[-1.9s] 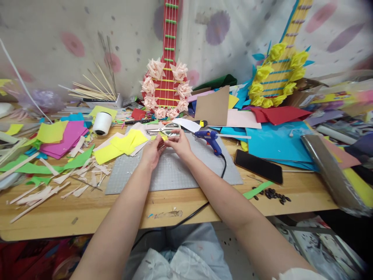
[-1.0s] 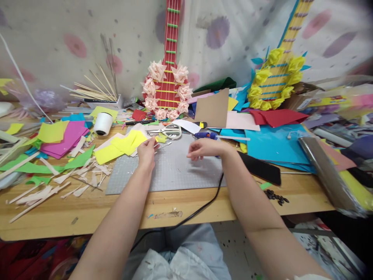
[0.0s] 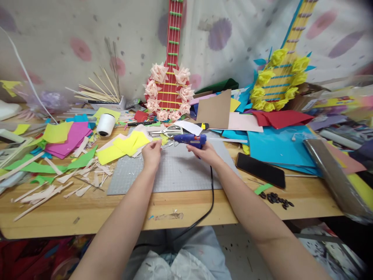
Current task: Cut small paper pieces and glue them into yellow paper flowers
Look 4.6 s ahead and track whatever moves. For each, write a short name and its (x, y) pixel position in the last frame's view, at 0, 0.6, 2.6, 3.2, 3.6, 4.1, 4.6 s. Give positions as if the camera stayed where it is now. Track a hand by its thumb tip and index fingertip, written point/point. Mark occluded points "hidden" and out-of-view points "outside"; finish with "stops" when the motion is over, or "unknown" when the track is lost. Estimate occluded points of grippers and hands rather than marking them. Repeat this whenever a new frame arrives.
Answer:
blue hot glue gun: (194, 141) (188, 144) hidden (213, 138) (208, 138) stops
right hand: (188, 145)/(189, 148) (182, 151)/(183, 149) unknown

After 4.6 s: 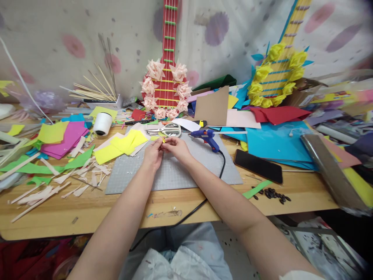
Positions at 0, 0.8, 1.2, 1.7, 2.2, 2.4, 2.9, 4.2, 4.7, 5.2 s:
left hand: (164, 137)/(165, 138) (165, 136)/(169, 138) (166, 137)/(169, 139) (162, 135)/(165, 136) (163, 135)/(159, 140) stops
right hand: (161, 145)/(164, 142) (165, 144)/(167, 144) (164, 144)/(167, 145) (166, 146)/(163, 146) (166, 146)/(167, 147) (167, 145)/(168, 147) (169, 140)/(169, 145) (167, 143)/(176, 140) stops

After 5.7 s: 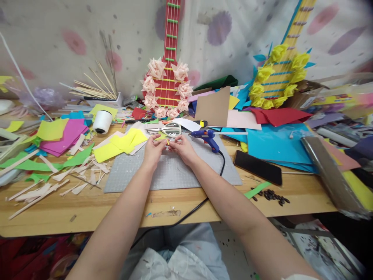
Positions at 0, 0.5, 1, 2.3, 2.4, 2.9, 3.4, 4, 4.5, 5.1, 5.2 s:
left hand: (167, 139)/(160, 136) (166, 140)/(155, 139) (164, 136)/(158, 137) (167, 140)/(157, 138) (167, 140)/(156, 139) (163, 137)/(160, 137) (168, 140)/(165, 137) (168, 140)/(162, 137) (159, 135)/(157, 137) (162, 137)/(157, 139) (166, 140)/(159, 139)

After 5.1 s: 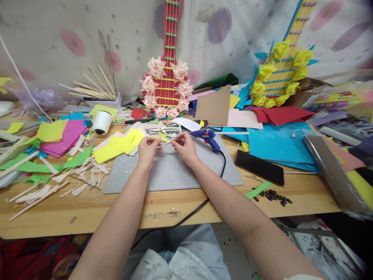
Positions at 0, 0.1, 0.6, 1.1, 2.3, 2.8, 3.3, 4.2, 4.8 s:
white-handled scissors: (168, 129) (168, 129) (168, 129) (166, 130) (171, 145) (174, 146) stops
small rolled yellow paper strip: (166, 142) (166, 142) (164, 142) (152, 143) (155, 144) stops
left hand: (162, 138)/(157, 139) (166, 141)/(158, 140) (164, 142)/(154, 140) (155, 145)/(145, 142) (156, 145)/(146, 143) (159, 146)/(150, 144) (156, 145)/(145, 143) stops
right hand: (171, 142)/(177, 139) (171, 141)/(177, 139) (166, 143)/(171, 140) (174, 130)/(170, 126) (163, 148)/(171, 143) (166, 149)/(174, 144) (177, 150)/(180, 145) stops

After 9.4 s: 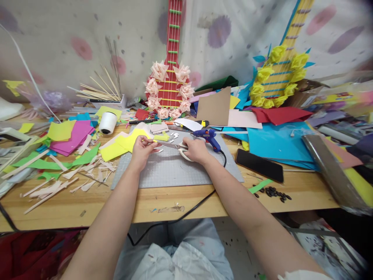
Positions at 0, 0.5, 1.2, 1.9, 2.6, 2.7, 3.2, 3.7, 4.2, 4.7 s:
white-handled scissors: (177, 147) (177, 146) (180, 143) (168, 127) (168, 126) (171, 124) stops
small rolled yellow paper strip: (156, 142) (155, 142) (156, 142) (146, 139) stops
left hand: (158, 143)/(147, 141) (158, 144)/(146, 141) (157, 143)/(146, 141) (147, 138)/(140, 138) (150, 138)/(141, 140) (151, 139)/(142, 140) (144, 136)/(144, 140) (151, 140)/(150, 145) (147, 138)/(146, 148) (147, 140)/(146, 140)
right hand: (181, 150)/(184, 146) (181, 150)/(184, 145) (181, 148)/(185, 146) (174, 128)/(172, 125) (172, 122)/(170, 120) (163, 127)/(161, 124) (174, 137)/(178, 135) (175, 139)/(178, 138) (183, 134)/(183, 142) (182, 137)/(180, 141)

